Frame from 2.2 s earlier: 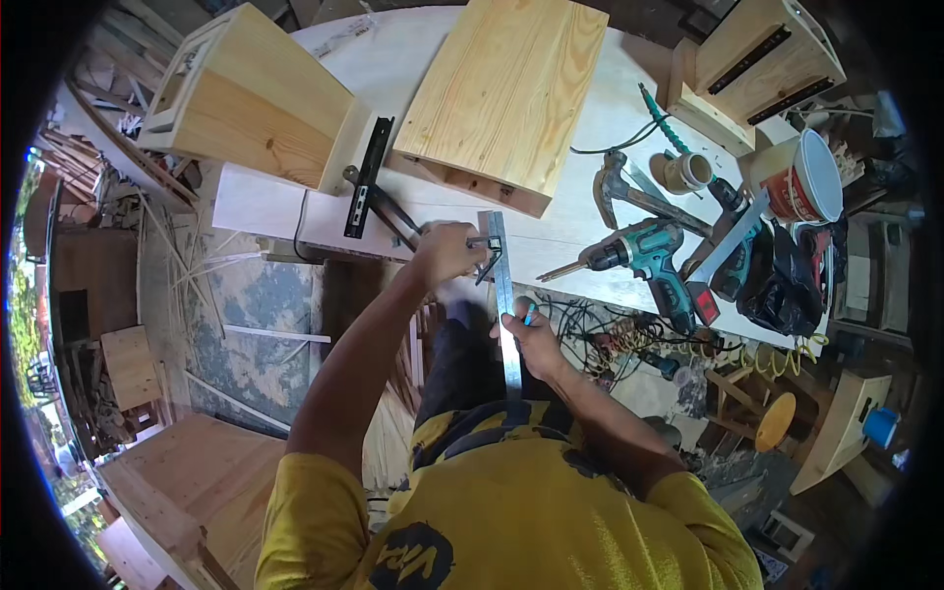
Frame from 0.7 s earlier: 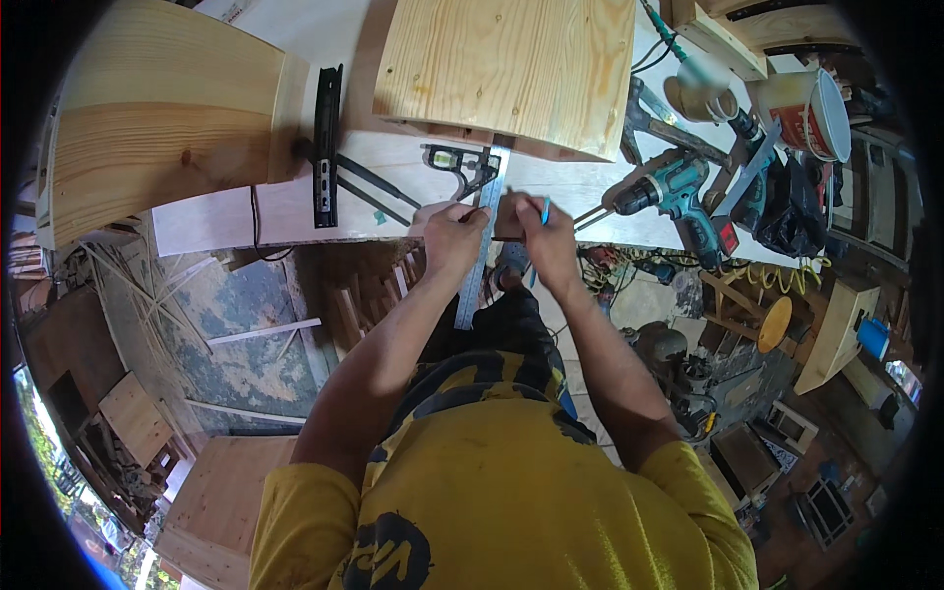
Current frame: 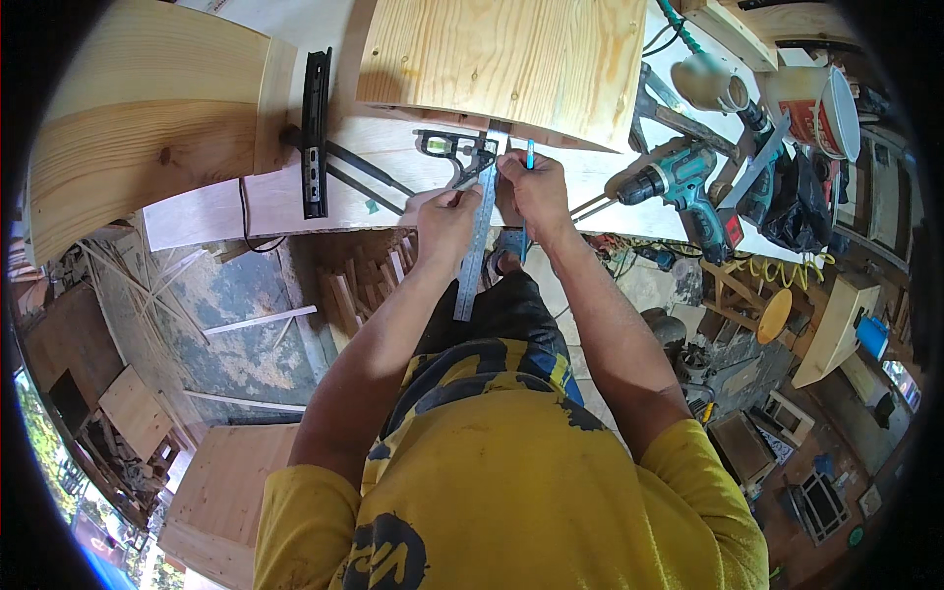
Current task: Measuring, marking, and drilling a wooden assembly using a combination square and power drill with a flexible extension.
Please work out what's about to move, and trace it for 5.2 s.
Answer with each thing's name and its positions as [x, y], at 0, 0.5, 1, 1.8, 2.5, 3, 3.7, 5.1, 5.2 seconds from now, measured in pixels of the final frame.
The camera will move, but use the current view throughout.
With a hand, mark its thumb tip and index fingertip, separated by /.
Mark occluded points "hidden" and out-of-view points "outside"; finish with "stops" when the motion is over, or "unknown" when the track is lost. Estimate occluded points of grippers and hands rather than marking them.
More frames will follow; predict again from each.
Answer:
left hand: [477, 191]/[478, 203] [470, 183]/[458, 191] [470, 178]/[456, 185] [453, 173]/[441, 173] [461, 150]/[463, 139] [460, 150]/[459, 143] [461, 152]/[453, 141] [479, 194]/[483, 193] [479, 194]/[483, 193]
right hand: [501, 157]/[498, 163] [499, 156]/[497, 162] [497, 153]/[495, 161] [496, 153]/[493, 161] [493, 152]/[490, 161] [493, 152]/[490, 163] [491, 152]/[488, 162] [481, 159]/[490, 169] [482, 158]/[489, 169]

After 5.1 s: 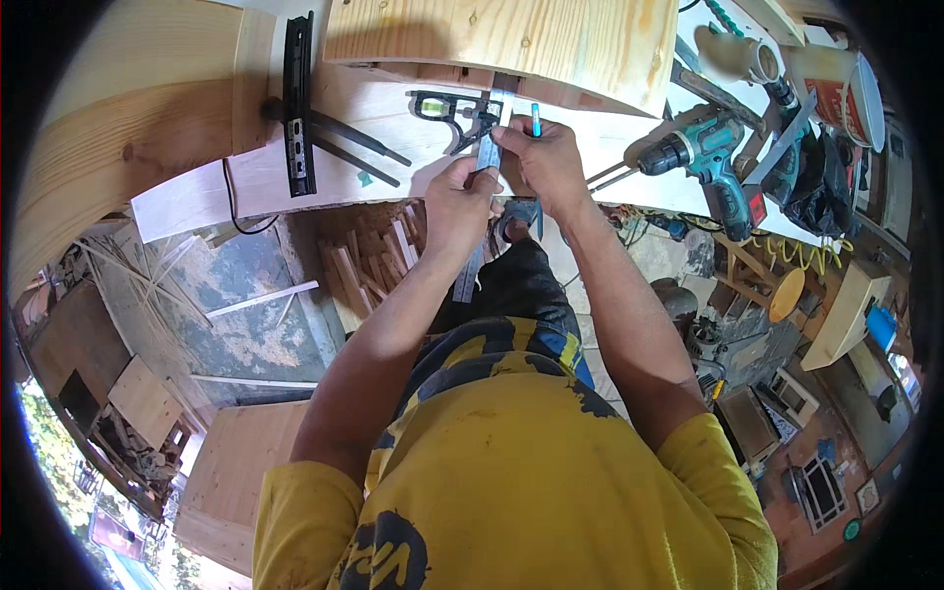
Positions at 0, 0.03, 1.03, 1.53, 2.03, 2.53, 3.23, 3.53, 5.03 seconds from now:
left hand: [493, 171]/[497, 169] [493, 171]/[497, 169] [494, 169]/[496, 169] [493, 169]/[496, 169] [494, 168]/[497, 168] [494, 169]/[496, 169] [494, 169]/[496, 172] [490, 172]/[492, 178] [471, 109]/[464, 104]

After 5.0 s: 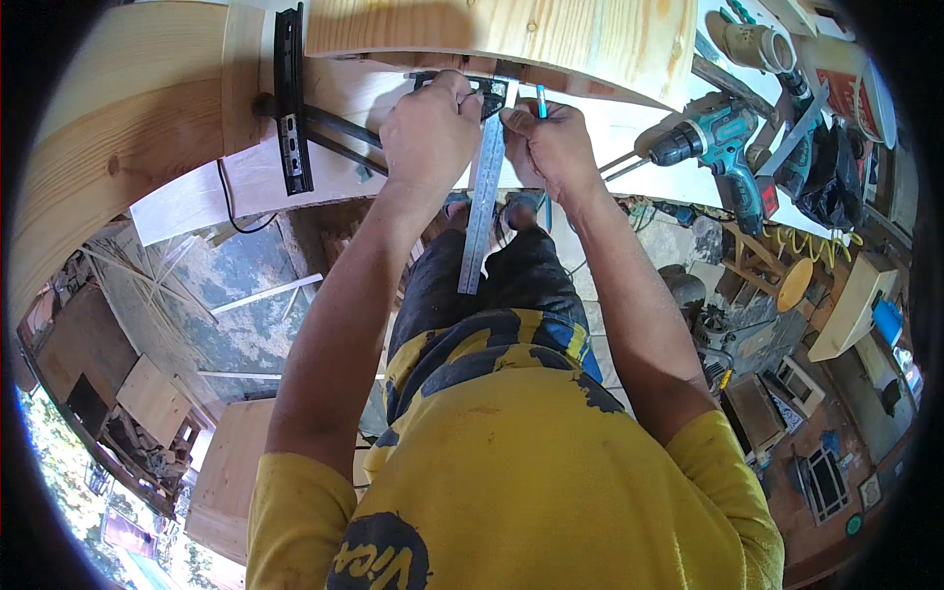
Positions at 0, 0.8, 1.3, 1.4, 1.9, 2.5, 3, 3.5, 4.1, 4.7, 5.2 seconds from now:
left hand: [473, 97]/[466, 93] [475, 105]/[474, 86] [475, 107]/[475, 88] [475, 104]/[476, 86] [477, 106]/[477, 87] [474, 106]/[473, 88] [473, 108]/[472, 88] [460, 122]/[449, 107] [482, 194]/[481, 206] stops

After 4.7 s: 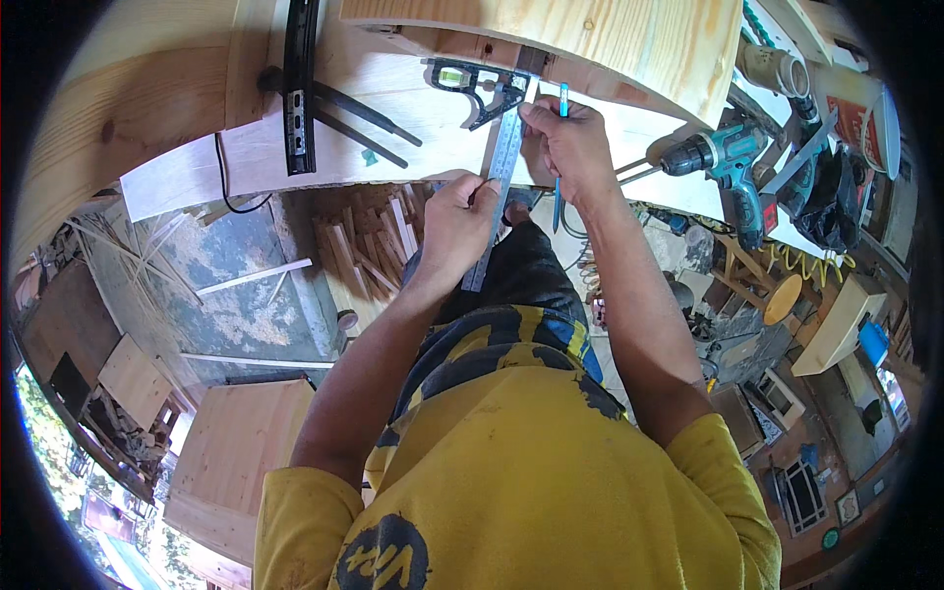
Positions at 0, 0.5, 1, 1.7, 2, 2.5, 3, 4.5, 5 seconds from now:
combination square with black head: [506, 145] [506, 144] [505, 146] [513, 183] [511, 227] [531, 255] [537, 196] [469, 115] [467, 115]
blue pencil: [563, 111] [564, 110] [564, 112] [560, 163] [552, 208] [561, 237] [577, 176] [546, 173] [549, 162]
left hand: [494, 185]/[488, 198] [493, 182]/[488, 197] [495, 184]/[489, 194] [453, 201]/[427, 169] [475, 238]/[470, 231] [505, 267]/[512, 252] [470, 201]/[447, 178] [466, 142]/[472, 155] [466, 141]/[471, 156]
right hand: [525, 107]/[526, 118] [526, 108]/[526, 118] [525, 108]/[526, 119] [520, 165]/[514, 168] [518, 223]/[516, 219] [534, 253]/[534, 248] [541, 189]/[541, 192] [533, 116]/[517, 115] [574, 114]/[542, 137]

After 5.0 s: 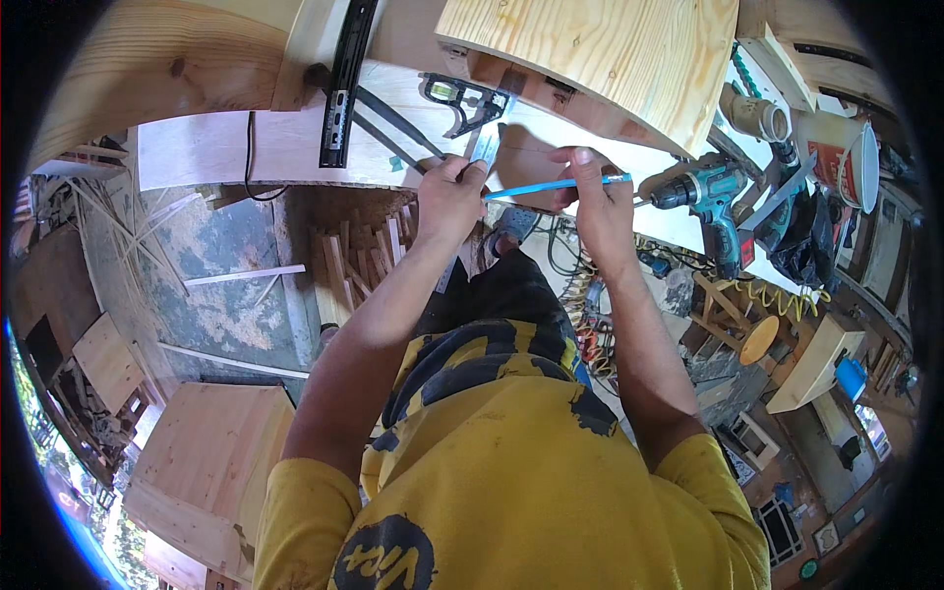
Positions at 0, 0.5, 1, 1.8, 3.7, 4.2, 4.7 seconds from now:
combination square with black head: [485, 140] [488, 141] [496, 140] [493, 138] [483, 146] [468, 144] [456, 149]
blue pencil: [558, 186] [598, 158] [588, 115] [587, 98] [870, 446] [861, 445] [855, 444]
left hand: [483, 163]/[484, 178] [484, 163]/[486, 176] [489, 164]/[489, 174] [490, 164]/[491, 174] [478, 167]/[480, 183] [466, 161]/[466, 176] [452, 159]/[455, 173]
right hand: [584, 146]/[553, 165] [604, 152]/[589, 154] [571, 111]/[569, 101] [575, 97]/[569, 89] [842, 516]/[825, 524] unknown

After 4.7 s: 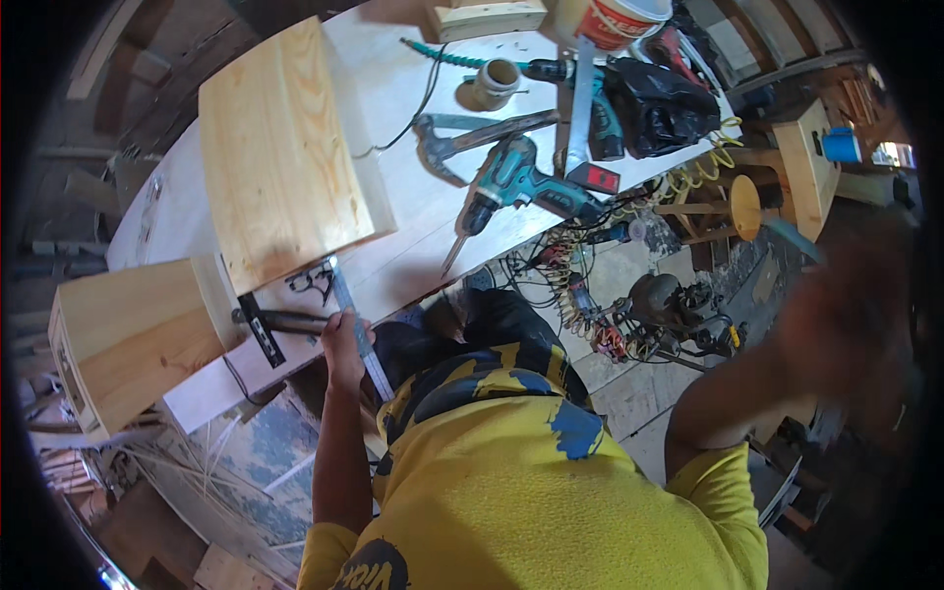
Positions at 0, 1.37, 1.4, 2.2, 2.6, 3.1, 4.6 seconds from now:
combination square with black head: [345, 302] hidden hidden [344, 311] [348, 297] [353, 286] [360, 272]
blue pencil: [797, 240] [608, 78] [596, 80] hidden hidden hidden hidden
steel try square with red-labelled handle: [581, 106] [591, 38] [582, 34] [572, 56] [572, 56] hidden hidden
left hand: [347, 310]/[357, 317] [340, 329]/[349, 334] [341, 330]/[351, 335] [350, 319]/[361, 321] [354, 307]/[364, 313] [360, 299]/[369, 303] [369, 290]/[376, 288]
right hand: [805, 215]/[811, 177] [605, 93]/[607, 73] [598, 93]/[597, 76] [524, 114]/[523, 113] [532, 111]/[521, 109] [543, 100]/[541, 95] [343, 207]/[341, 199]

